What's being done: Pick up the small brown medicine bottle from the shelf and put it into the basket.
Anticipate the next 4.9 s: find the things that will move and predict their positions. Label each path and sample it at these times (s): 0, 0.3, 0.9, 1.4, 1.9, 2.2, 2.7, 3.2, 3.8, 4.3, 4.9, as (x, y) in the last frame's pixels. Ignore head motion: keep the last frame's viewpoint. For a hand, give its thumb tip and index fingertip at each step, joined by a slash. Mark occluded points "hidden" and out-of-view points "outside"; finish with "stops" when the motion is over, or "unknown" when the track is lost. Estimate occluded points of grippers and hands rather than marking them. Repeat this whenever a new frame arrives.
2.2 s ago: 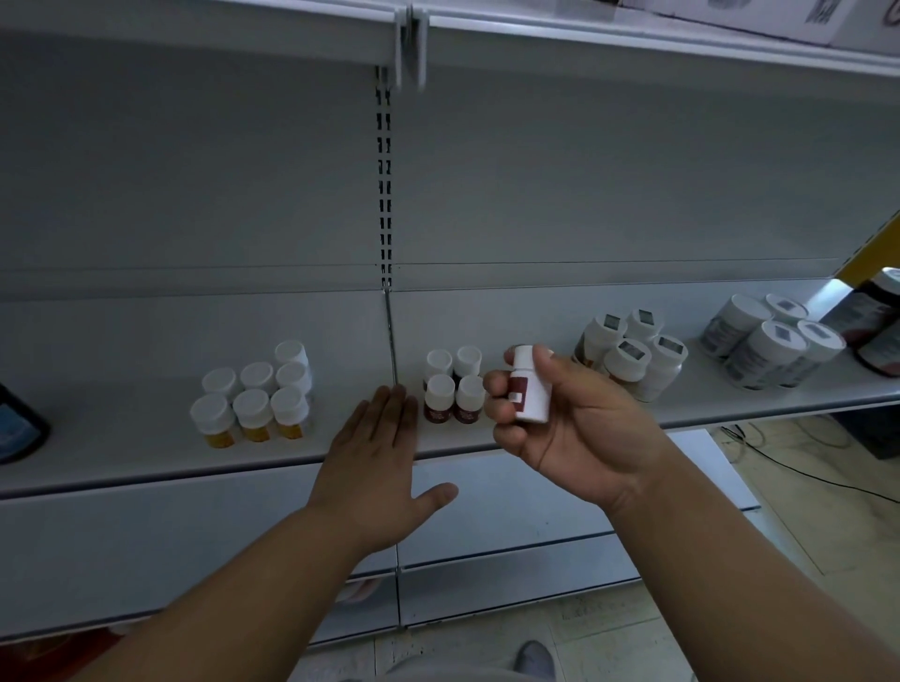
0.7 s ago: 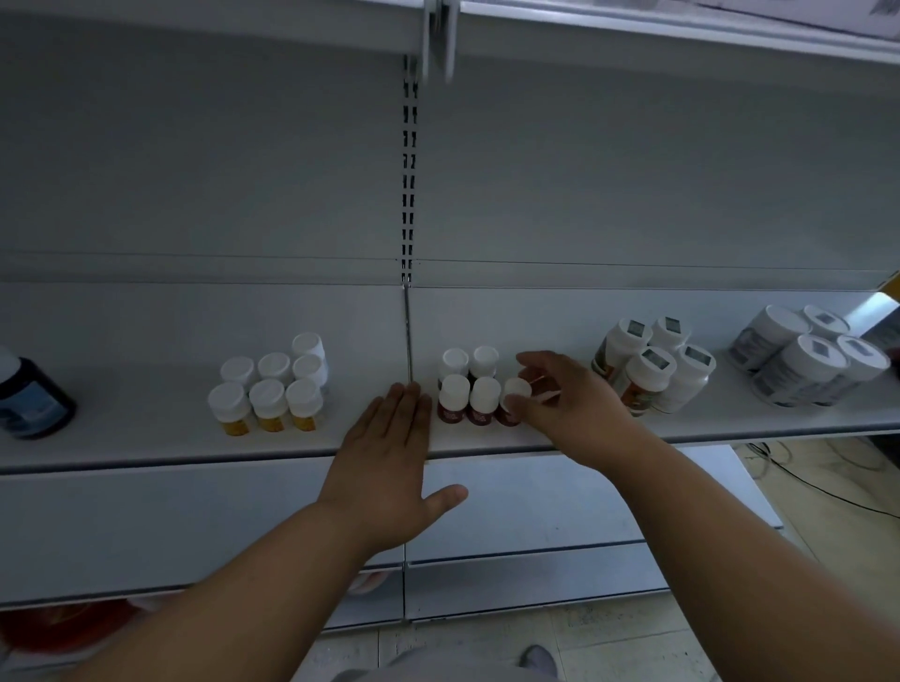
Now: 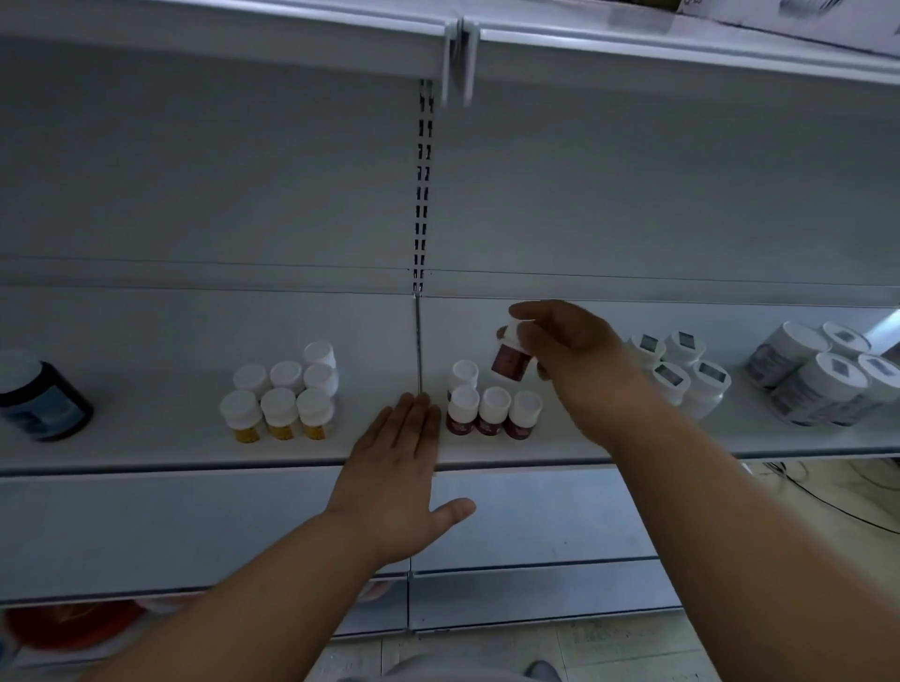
small white bottle with brown-red label: (513, 353) (541, 387) (537, 393) (546, 390) (539, 383) (536, 355) (519, 380) hidden hidden hidden hidden
small white bottle with brown-red label: (464, 377) (464, 377) (464, 377) (464, 377) (464, 377) (464, 377) (464, 377) (461, 374) (490, 340) (537, 393) (519, 413)
left hand: (477, 491)/(435, 392) (480, 494)/(436, 401) (479, 494)/(436, 396) (478, 493)/(437, 395) (479, 493)/(436, 399) (477, 493)/(431, 417) (472, 491)/(423, 424) (477, 489)/(436, 392) (477, 489)/(436, 392) (477, 495)/(433, 411) (480, 493)/(441, 401)
right hand: (520, 328)/(508, 317) (546, 332)/(505, 356) (547, 358)/(493, 364) (546, 357)/(521, 356) (535, 358)/(520, 352) (530, 344)/(527, 333) (510, 376)/(505, 362) (454, 362)/(456, 352) (506, 292)/(477, 314) (540, 344)/(472, 350) (516, 387)/(489, 376)

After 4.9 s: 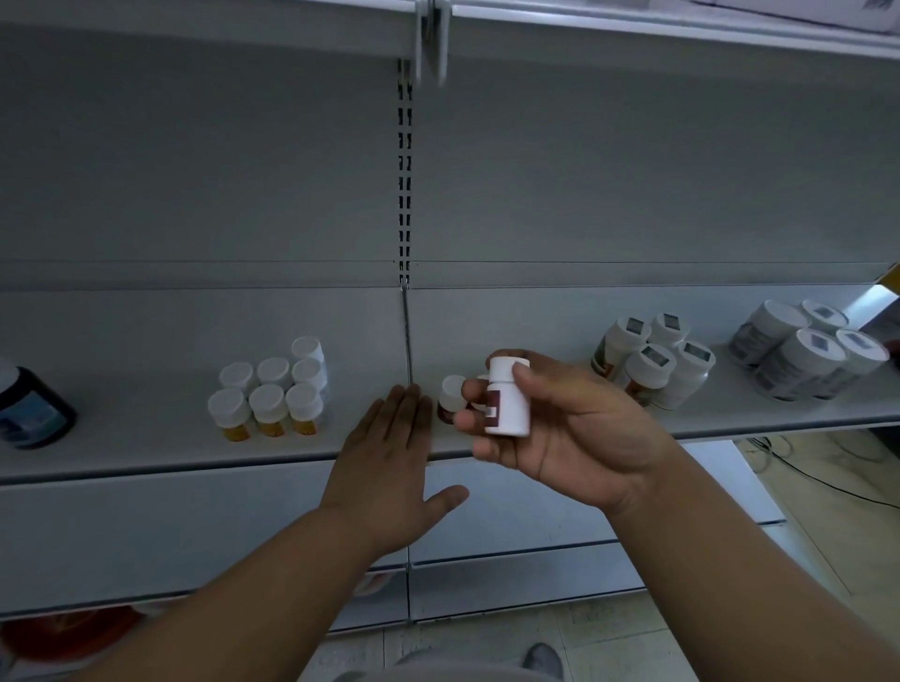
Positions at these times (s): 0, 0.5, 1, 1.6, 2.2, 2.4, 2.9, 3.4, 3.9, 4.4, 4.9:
small white bottle with brown-red label: (508, 397) (526, 389) (483, 389) outside outside outside outside outside outside outside hidden
left hand: (473, 480)/(432, 391) (468, 481)/(417, 413) (457, 469)/(415, 393) outside outside outside outside outside outside outside outside
right hand: (504, 371)/(478, 363) (522, 353)/(484, 357) (480, 408)/(456, 368) outside outside outside outside outside outside outside outside

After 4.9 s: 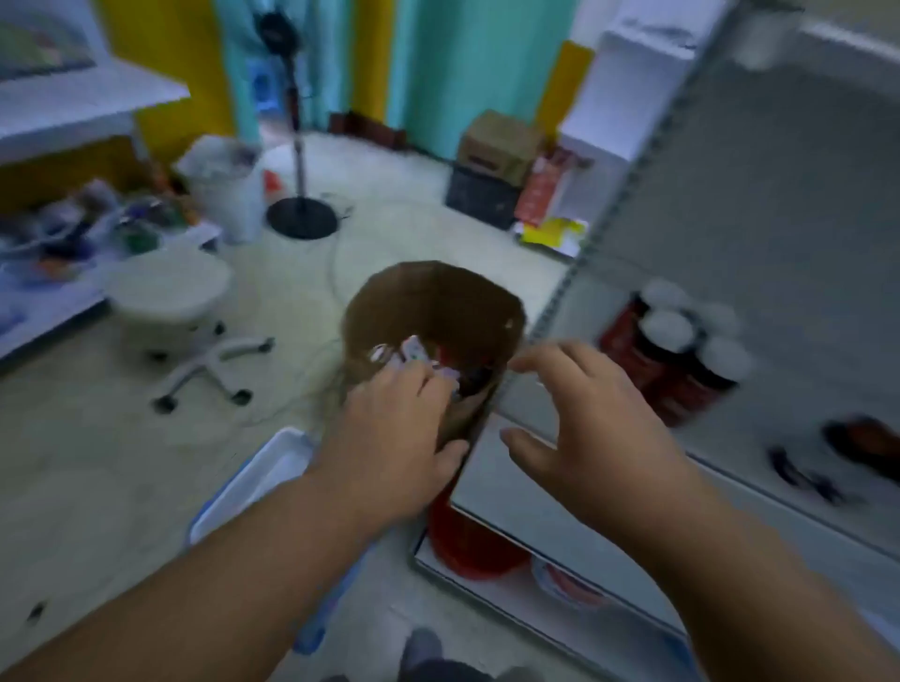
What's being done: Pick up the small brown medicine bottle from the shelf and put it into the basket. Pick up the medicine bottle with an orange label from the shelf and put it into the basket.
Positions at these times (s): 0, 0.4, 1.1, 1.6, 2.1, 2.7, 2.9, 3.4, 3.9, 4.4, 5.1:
left hand: (467, 446)/(452, 390) outside outside outside outside outside outside outside outside outside outside
right hand: (500, 432)/(503, 365) outside outside outside outside outside outside outside outside outside outside

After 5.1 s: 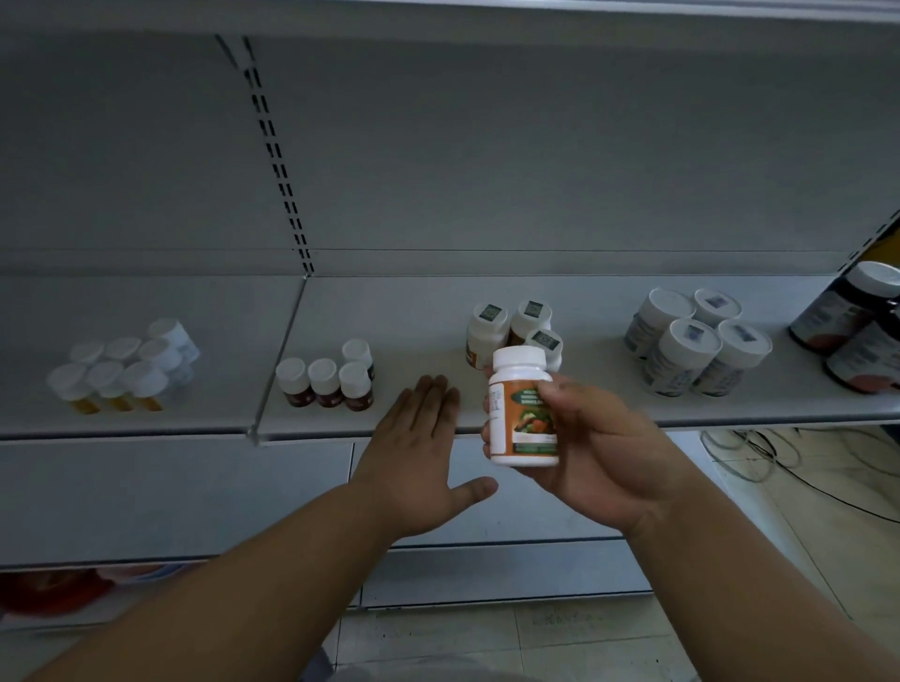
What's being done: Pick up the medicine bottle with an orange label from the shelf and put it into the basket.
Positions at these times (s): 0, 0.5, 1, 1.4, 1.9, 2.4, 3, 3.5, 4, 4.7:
white medicine bottle with orange label: (522, 408) (497, 358) (489, 369) stops
white medicine bottle with orange label: (544, 350) (542, 354) (540, 357) (538, 360) (575, 353) (567, 356) (551, 380) (546, 390) (536, 383) (435, 430)
left hand: (494, 476)/(456, 381) (494, 477)/(454, 381) (495, 479)/(455, 381) (496, 479)/(456, 381) (495, 478)/(456, 381) (497, 478)/(457, 378) (498, 479)/(458, 378) (499, 474)/(455, 375) (500, 474)/(454, 384) (434, 516)/(405, 422)
right hand: (544, 402)/(487, 374) (483, 376)/(495, 330) (492, 388)/(507, 328) (523, 377)/(547, 349) (588, 327)/(537, 337) (580, 340)/(514, 333) (563, 379)/(519, 349) (542, 398)/(515, 360) (508, 415)/(517, 357) (404, 478)/(422, 406)

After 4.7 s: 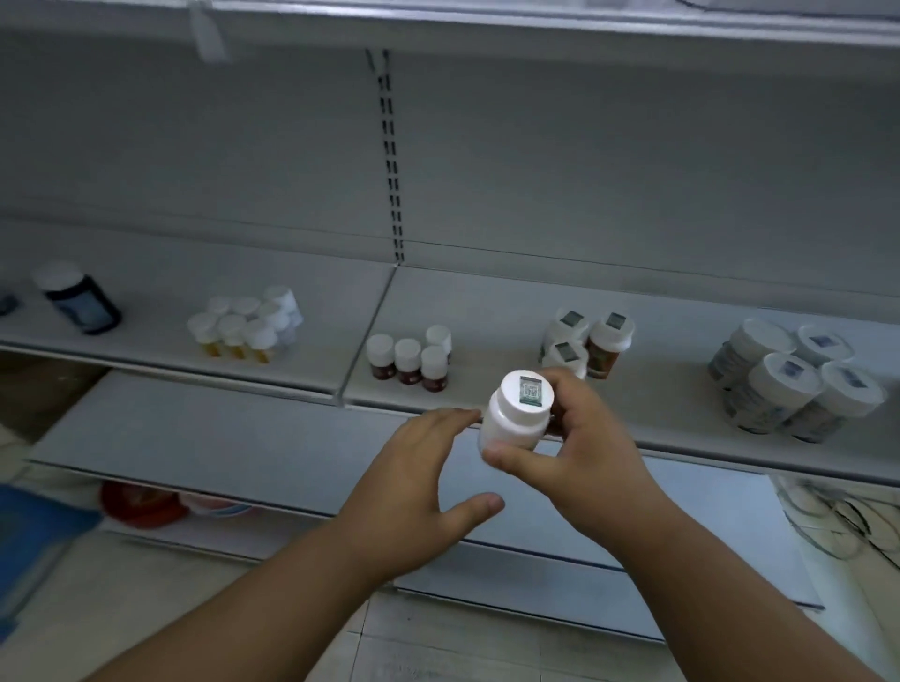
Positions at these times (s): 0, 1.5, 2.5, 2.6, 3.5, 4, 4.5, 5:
white medicine bottle with orange label: (515, 416) outside outside outside outside outside hidden hidden
left hand: (502, 495)/(483, 406) outside outside outside outside outside outside/(6, 577) (362, 499)/(410, 432)
right hand: (481, 453)/(507, 392) outside outside outside outside outside outside (355, 460)/(416, 419)

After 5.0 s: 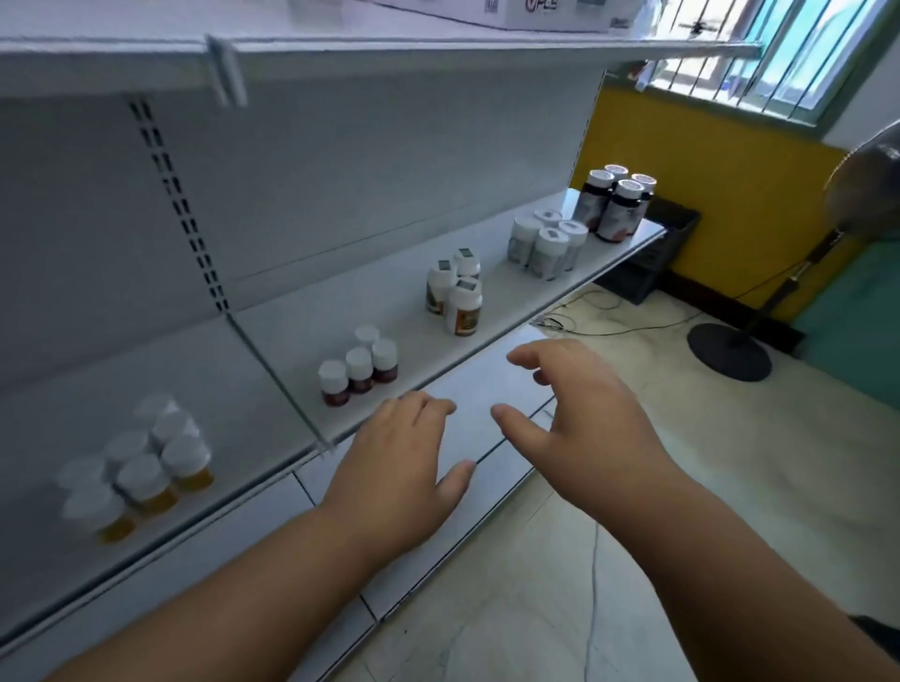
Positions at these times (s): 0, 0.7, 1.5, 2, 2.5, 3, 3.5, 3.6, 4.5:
white medicine bottle with orange label: (465, 263) (465, 263) (560, 275) (578, 273) (578, 276) (555, 284) (528, 284) (516, 283) (495, 296)
left hand: (477, 453)/(458, 390) (503, 378)/(439, 347) (519, 363)/(446, 323) stops
right hand: (492, 407)/(503, 351) (488, 276)/(483, 248) (574, 257)/(519, 276) (579, 245)/(535, 283) (592, 264)/(532, 290) (559, 276)/(524, 281) (534, 302)/(516, 272) (522, 300)/(506, 271) (460, 265)/(435, 257)

